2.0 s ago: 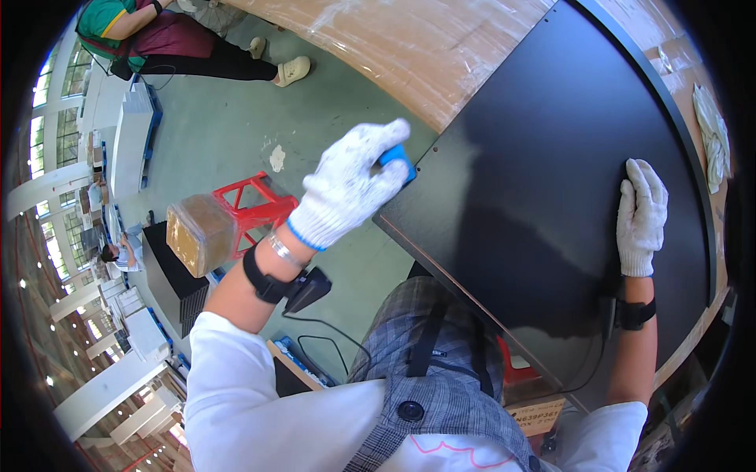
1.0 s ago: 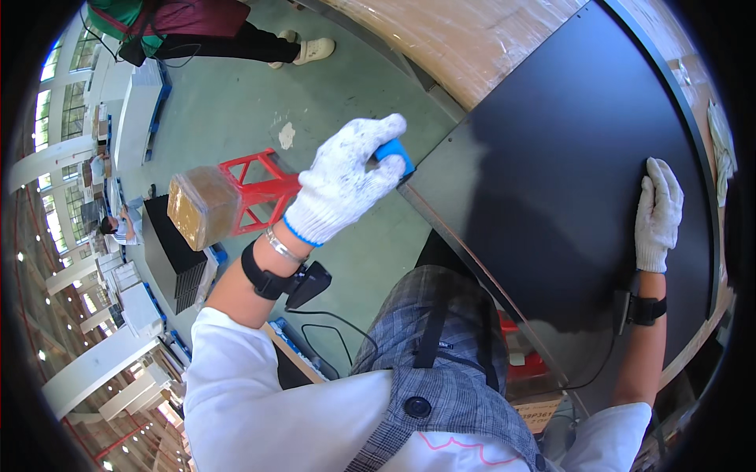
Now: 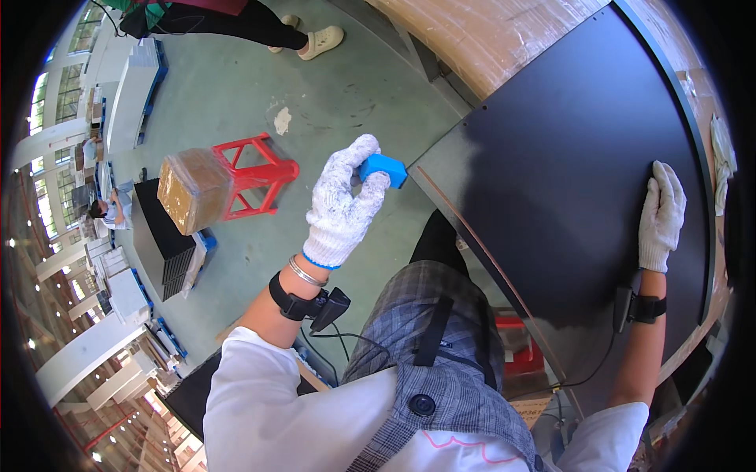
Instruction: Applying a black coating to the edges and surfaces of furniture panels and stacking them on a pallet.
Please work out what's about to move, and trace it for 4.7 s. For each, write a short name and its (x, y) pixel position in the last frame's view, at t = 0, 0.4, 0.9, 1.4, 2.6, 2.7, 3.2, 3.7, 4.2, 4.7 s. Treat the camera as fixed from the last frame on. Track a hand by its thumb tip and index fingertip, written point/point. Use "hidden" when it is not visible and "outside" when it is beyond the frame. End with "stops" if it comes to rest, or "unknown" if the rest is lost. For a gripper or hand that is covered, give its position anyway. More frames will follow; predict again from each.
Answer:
blue sponge applicator block: (384, 171) (380, 173) (410, 175) (406, 177) (477, 247) (476, 270) (466, 302) (383, 204) (404, 195) (431, 222)
left hand: (380, 179)/(366, 144) (366, 179)/(361, 153) (404, 181)/(395, 157) (405, 188)/(389, 158) (463, 265)/(470, 253) (467, 280)/(473, 266) (440, 320)/(463, 290) (340, 228)/(374, 195) (325, 168)/(351, 136) (327, 164)/(352, 130)
right hand: (655, 180)/(658, 164) (657, 180)/(659, 163) (665, 183)/(666, 167) (669, 186)/(671, 168) (531, 326)/(542, 307) (502, 331)/(514, 317) (431, 304)/(464, 303) (353, 210)/(397, 210) (382, 185)/(417, 202) (409, 200)/(442, 221)

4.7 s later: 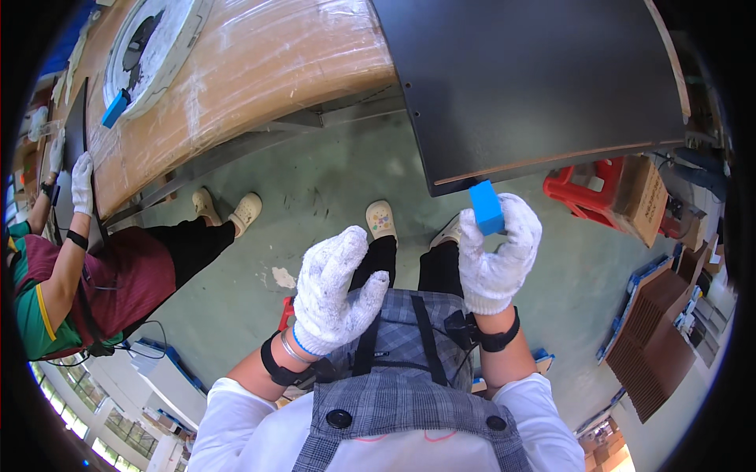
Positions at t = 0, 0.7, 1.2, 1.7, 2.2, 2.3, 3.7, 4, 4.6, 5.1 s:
blue sponge applicator block: (487, 208) (424, 185) (457, 196) (460, 204) (454, 195) (452, 190) (556, 184) (555, 182) (618, 169) (624, 168)
left hand: (374, 276)/(361, 238) (343, 276)/(317, 242) (339, 275)/(307, 243) (333, 276)/(303, 243) (336, 274)/(308, 243) (337, 274)/(308, 243) (350, 269)/(352, 231) (368, 265)/(369, 226) (474, 192)/(494, 146) (522, 87)/(491, 42)
right hand: (452, 216)/(495, 198) (433, 204)/(413, 162) (453, 219)/(451, 171) (462, 224)/(452, 180) (446, 222)/(447, 176) (445, 217)/(446, 171) (541, 186)/(571, 182) (539, 188)/(566, 182) (604, 166)/(621, 167) (609, 164)/(628, 165)

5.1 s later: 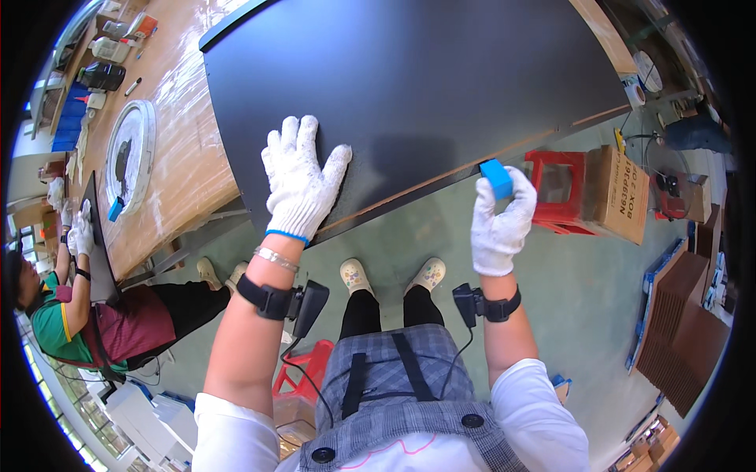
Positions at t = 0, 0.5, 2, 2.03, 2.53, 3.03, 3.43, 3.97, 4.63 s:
blue sponge applicator block: (496, 179) (487, 182) (551, 159) stops
left hand: (341, 150)/(309, 123) (343, 142)/(306, 116) (347, 141)/(305, 118) (349, 141)/(307, 117) (355, 140)/(313, 115) unknown
right hand: (471, 183)/(501, 174) (475, 186)/(501, 172) (540, 157)/(557, 149) (542, 158)/(558, 149) (541, 153)/(551, 145) (543, 153)/(551, 144) (539, 152)/(555, 149) (543, 153)/(550, 143) (545, 154)/(556, 147)

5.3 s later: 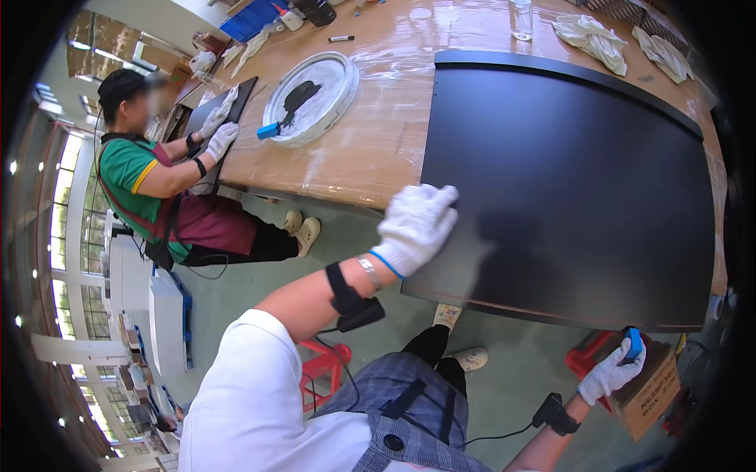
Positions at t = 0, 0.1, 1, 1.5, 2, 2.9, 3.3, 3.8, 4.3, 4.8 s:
left hand: (453, 214)/(453, 193) (427, 198)/(430, 181) (419, 176)/(427, 163) (419, 175)/(427, 164) (421, 157)/(415, 150) (425, 152)/(422, 148) (425, 151)/(420, 146) (422, 155)/(416, 150) (423, 154)/(416, 150) (469, 198)/(479, 179)

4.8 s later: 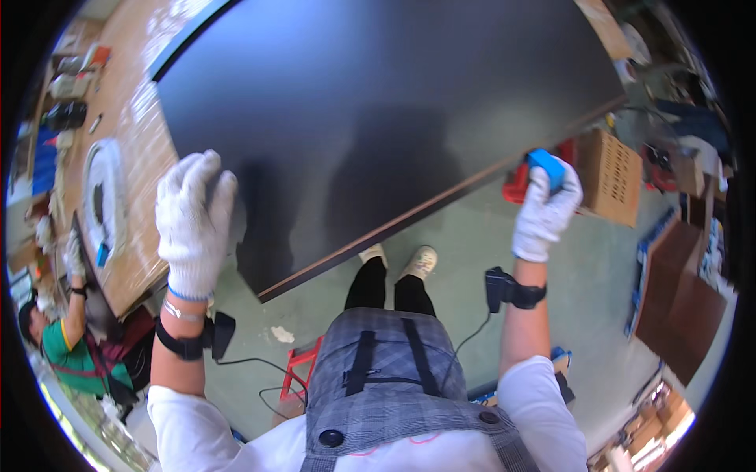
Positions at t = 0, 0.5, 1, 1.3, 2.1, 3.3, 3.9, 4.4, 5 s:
blue sponge applicator block: (546, 168) (543, 164) (577, 140) (564, 149) (601, 130) (626, 112) (616, 112) (629, 109) (635, 97)
left hand: (226, 180)/(215, 159) (401, 132)/(373, 91) (390, 132)/(369, 88) (383, 134)/(365, 89) (363, 154)/(352, 100) (365, 139)/(345, 95) (493, 42)/(473, 10) (498, 47)/(480, 14) (502, 53)/(490, 20)
right hand: (534, 167)/(554, 161) (532, 164)/(555, 157) (563, 142)/(582, 139) (560, 148)/(579, 142) (591, 130)/(610, 128) (627, 110)/(625, 114) (619, 110)/(613, 109) (628, 114)/(628, 102) (633, 102)/(630, 84)

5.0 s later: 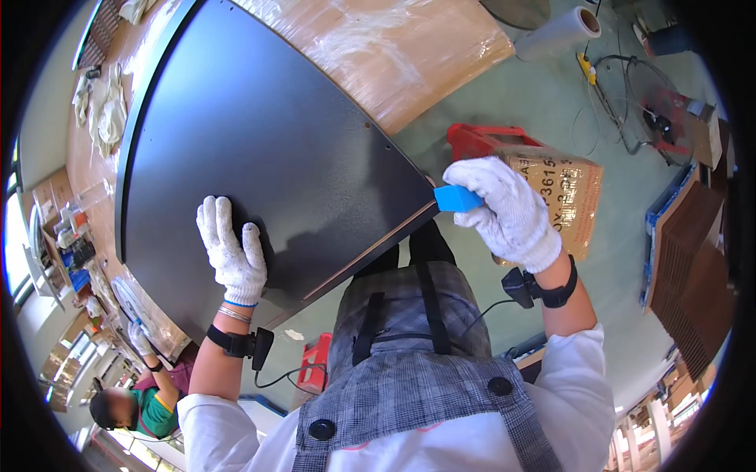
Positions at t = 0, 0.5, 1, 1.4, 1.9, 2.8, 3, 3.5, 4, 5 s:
blue sponge applicator block: (458, 198) (478, 207) (464, 203) (458, 193) (419, 141) (354, 60) (312, 24) (324, 21) outside (315, 34)
left hand: (246, 226)/(223, 198) (248, 227)/(224, 198) (248, 227)/(223, 199) (250, 226)/(224, 198) (256, 224)/(228, 197) (267, 222)/(236, 197) (269, 223)/(237, 197) (276, 221)/(240, 192) (266, 218)/(238, 195) (260, 220)/(237, 198)
right hand: (448, 215)/(451, 171) (467, 224)/(477, 185) (452, 219)/(465, 180) (446, 213)/(456, 172) (413, 158)/(419, 116) (352, 75)/(359, 38) (312, 38)/(319, 6) (319, 30)/(329, 1) (327, 14)/outside (325, 45)/(300, 19)

